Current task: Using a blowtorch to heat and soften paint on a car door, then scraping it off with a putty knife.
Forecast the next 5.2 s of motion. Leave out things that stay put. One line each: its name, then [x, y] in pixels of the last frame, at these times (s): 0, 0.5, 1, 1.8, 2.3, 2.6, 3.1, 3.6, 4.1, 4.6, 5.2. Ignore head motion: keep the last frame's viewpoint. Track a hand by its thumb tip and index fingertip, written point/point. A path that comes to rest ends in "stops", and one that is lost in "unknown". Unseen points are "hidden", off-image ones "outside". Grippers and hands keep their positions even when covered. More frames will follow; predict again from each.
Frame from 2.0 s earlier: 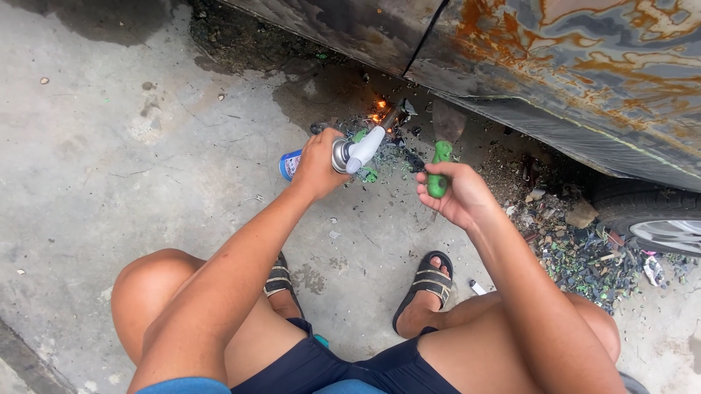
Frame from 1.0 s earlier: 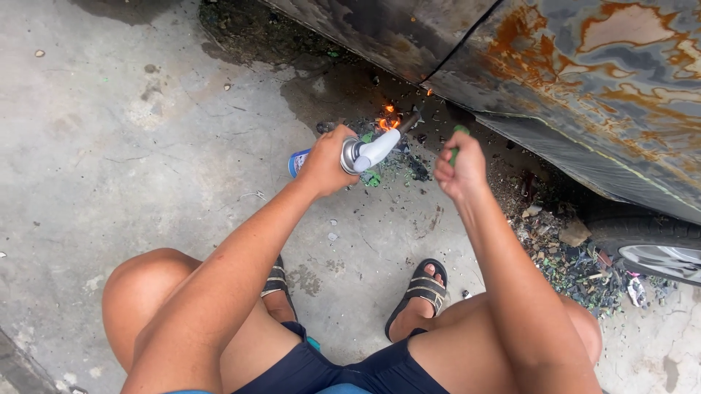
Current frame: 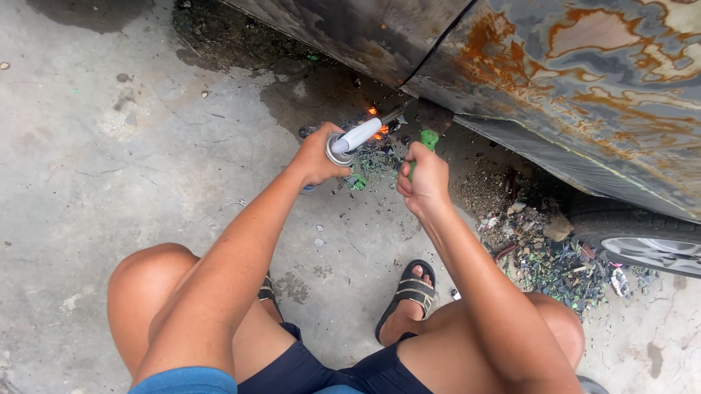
blowtorch with white head on blue gas canister: [344, 147] [343, 146] [332, 152] [358, 173] [364, 165] [370, 173] [366, 163] [366, 164] [366, 164] [363, 164] [360, 164]
putty knife with green handle: [429, 139] [428, 136] [411, 152] [429, 162] [431, 139] [413, 127] [410, 130] [409, 127] [416, 133] [406, 125] [411, 134]
left hand: [346, 175]/[343, 139] [344, 175]/[340, 139] [334, 180]/[329, 144] [368, 201]/[348, 167] [375, 188]/[359, 160] [377, 194]/[365, 167] [375, 185]/[360, 157] [375, 187]/[361, 160] [376, 186]/[362, 159] [374, 184]/[360, 156] [371, 185]/[356, 158]
right hand: [405, 155]/[413, 159] [408, 149]/[412, 155] [408, 155]/[404, 164] [434, 169]/[430, 171] [430, 148]/[425, 153] [405, 138]/[408, 141] [402, 142]/[408, 145] [399, 140]/[407, 145] [406, 148]/[414, 152] [398, 136]/[406, 141] [398, 148]/[405, 151]

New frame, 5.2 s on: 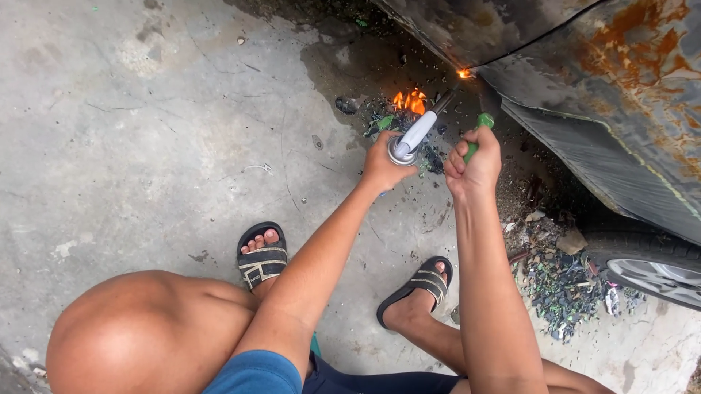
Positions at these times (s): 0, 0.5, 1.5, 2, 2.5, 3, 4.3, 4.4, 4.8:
blowtorch with white head on blue gas canister: [406, 146] [401, 152] [389, 156] [388, 152] [388, 157] [391, 155] [407, 152] [409, 149] [425, 148]
putty knife with green handle: [485, 120] [483, 118] [490, 122] [481, 126] [479, 115] [483, 115] [495, 120] [494, 129] [511, 188]
left hand: [416, 170]/[403, 138] [411, 179]/[398, 145] [398, 183]/[386, 149] [398, 181]/[384, 148] [397, 183]/[384, 151] [399, 183]/[385, 150] [414, 179]/[404, 147] [417, 176]/[407, 144] [431, 174]/[419, 142]
right hand: [466, 134]/[474, 138] [470, 125]/[477, 131] [479, 132]/[489, 141] [462, 138]/[469, 148] [466, 121]/[474, 129] [472, 119]/[481, 135] [478, 129]/[487, 137] [476, 141]/[484, 148] [506, 201]/[494, 200]

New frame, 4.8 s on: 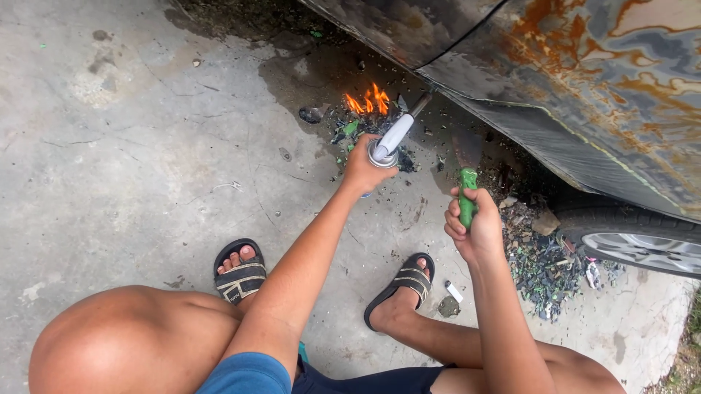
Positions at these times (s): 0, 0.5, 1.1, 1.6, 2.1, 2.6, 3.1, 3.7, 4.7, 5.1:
blowtorch with white head on blue gas canister: [387, 148] [391, 147] [406, 155] [410, 156] [406, 155] [405, 157] [399, 154] [411, 156] [390, 142] [394, 142]
putty knife with green handle: [469, 176] [509, 197] [533, 203] [525, 205] [519, 203] [520, 201] [518, 201] [526, 200] [510, 189] [506, 191]
left hand: [395, 172]/[381, 143] [403, 172]/[387, 144] [414, 178]/[400, 149] [420, 182]/[405, 152] [415, 178]/[399, 148] [408, 178]/[396, 147] [408, 177]/[393, 147] [421, 182]/[406, 151] [398, 169]/[382, 139] [401, 165]/[388, 136]
right hand: [465, 190]/[455, 190] [506, 216]/[494, 213] [529, 221]/[515, 216] [518, 224]/[507, 220] [513, 222]/[502, 220] [512, 221]/[501, 218] [508, 221]/[498, 218] [516, 222]/[505, 217] [499, 203]/[495, 210] [498, 203]/[490, 210]

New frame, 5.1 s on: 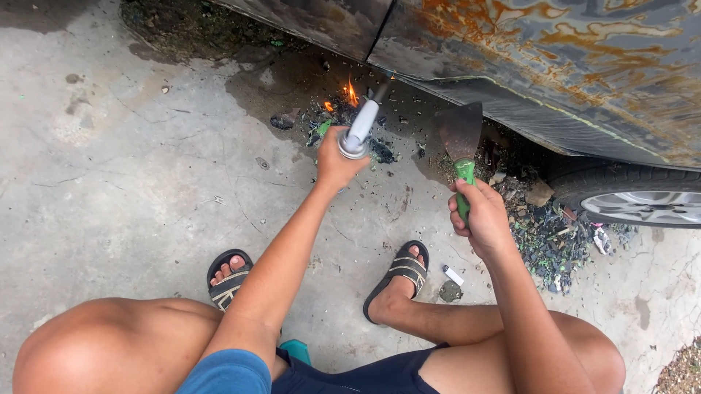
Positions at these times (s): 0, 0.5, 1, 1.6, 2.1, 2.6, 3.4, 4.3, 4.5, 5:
blowtorch with white head on blue gas canister: [356, 137] [367, 145] [359, 155] [341, 167] [332, 166] [331, 166] [350, 159] stops
putty knife with green handle: [464, 167] [456, 165] [436, 125] [474, 180] [459, 187] [458, 187] [449, 163] [405, 121] [398, 124] [415, 105]
left hand: [366, 158]/[349, 132] [375, 167]/[359, 142] [366, 178]/[351, 149] [349, 191]/[335, 160] [341, 190]/[327, 158] [342, 190]/[328, 159] [358, 184]/[342, 154] stops
right hand: [459, 180]/[453, 188] [455, 173]/[446, 184] [446, 131]/[432, 146] [486, 190]/[468, 200] [467, 200]/[455, 211] [467, 202]/[455, 212] [457, 173]/[443, 181] [402, 139]/[390, 146] [395, 139]/[381, 147] [415, 116]/[406, 127]

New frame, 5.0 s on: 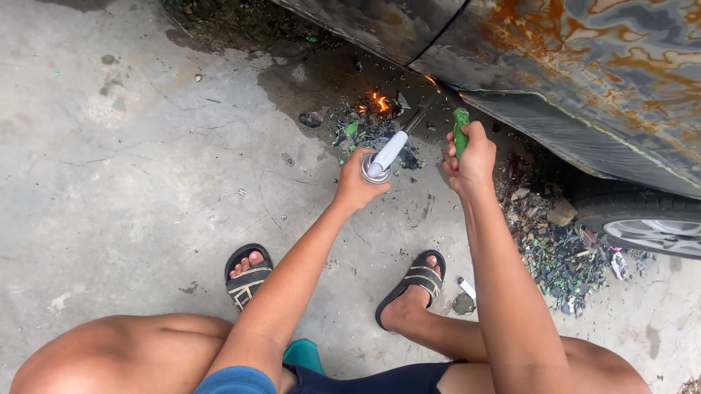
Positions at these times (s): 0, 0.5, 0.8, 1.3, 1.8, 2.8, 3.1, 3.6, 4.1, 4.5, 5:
blowtorch with white head on blue gas canister: [381, 162] [375, 160] [369, 163] [371, 160] [352, 160] [347, 162] [345, 162] [352, 165] [346, 165] [343, 163] [356, 166]
putty knife with green handle: [461, 116] [461, 135] [449, 118] [455, 168] [437, 136] [456, 133] [445, 128] [426, 160] [444, 126] [425, 142] [475, 136]
left hand: [388, 186]/[375, 155] [381, 186]/[369, 155] [378, 188]/[364, 158] [377, 185]/[366, 153] [363, 183]/[348, 152] [359, 186]/[343, 155] [358, 186]/[342, 155] [363, 189]/[346, 158] [358, 189]/[341, 158] [356, 187]/[338, 157] [366, 193]/[349, 161]
right hand: [461, 128]/[448, 137] [463, 145]/[451, 156] [449, 124]/[440, 136] [453, 180]/[445, 188] [434, 152]/[439, 153] [457, 144]/[457, 145] [441, 144]/[448, 137] [424, 174]/[426, 169] [443, 135]/[443, 137] [426, 157]/[431, 148] [475, 150]/[483, 143]

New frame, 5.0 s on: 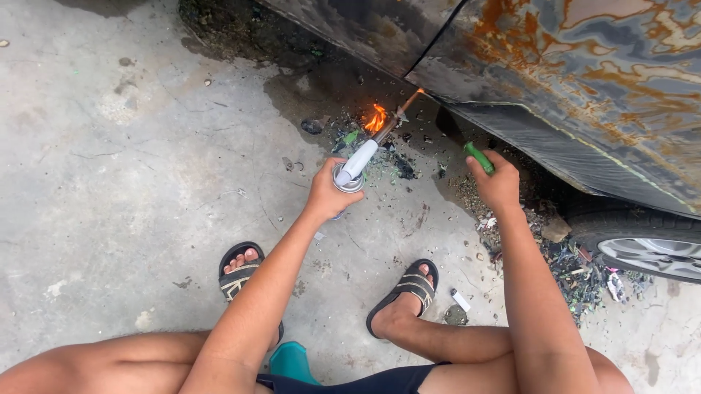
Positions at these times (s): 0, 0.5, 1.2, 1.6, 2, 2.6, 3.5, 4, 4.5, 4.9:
blowtorch with white head on blue gas canister: [353, 170] [349, 168] [347, 174] [364, 176] [378, 168] [384, 168] [390, 167] [390, 165] [377, 160] [379, 160]
putty knife with green handle: [469, 148] [448, 133] [432, 149] [485, 138] [478, 162] [470, 145] [470, 135] [462, 131] [474, 136] [455, 123]
left hand: [361, 196]/[346, 165] [357, 194]/[343, 163] [355, 199]/[341, 169] [371, 202]/[356, 172] [386, 196]/[371, 165] [390, 190]/[378, 161] [396, 190]/[383, 161] [399, 188]/[384, 158] [387, 184]/[372, 155] [386, 186]/[373, 156]
right hand: [468, 161]/[476, 155] [446, 144]/[450, 141] [435, 163]/[442, 156] [491, 158]/[498, 143] [489, 171]/[468, 173] [474, 146]/[461, 165] [473, 133]/[457, 152] [471, 129]/[457, 142] [482, 136]/[465, 156] [463, 120]/[448, 139]

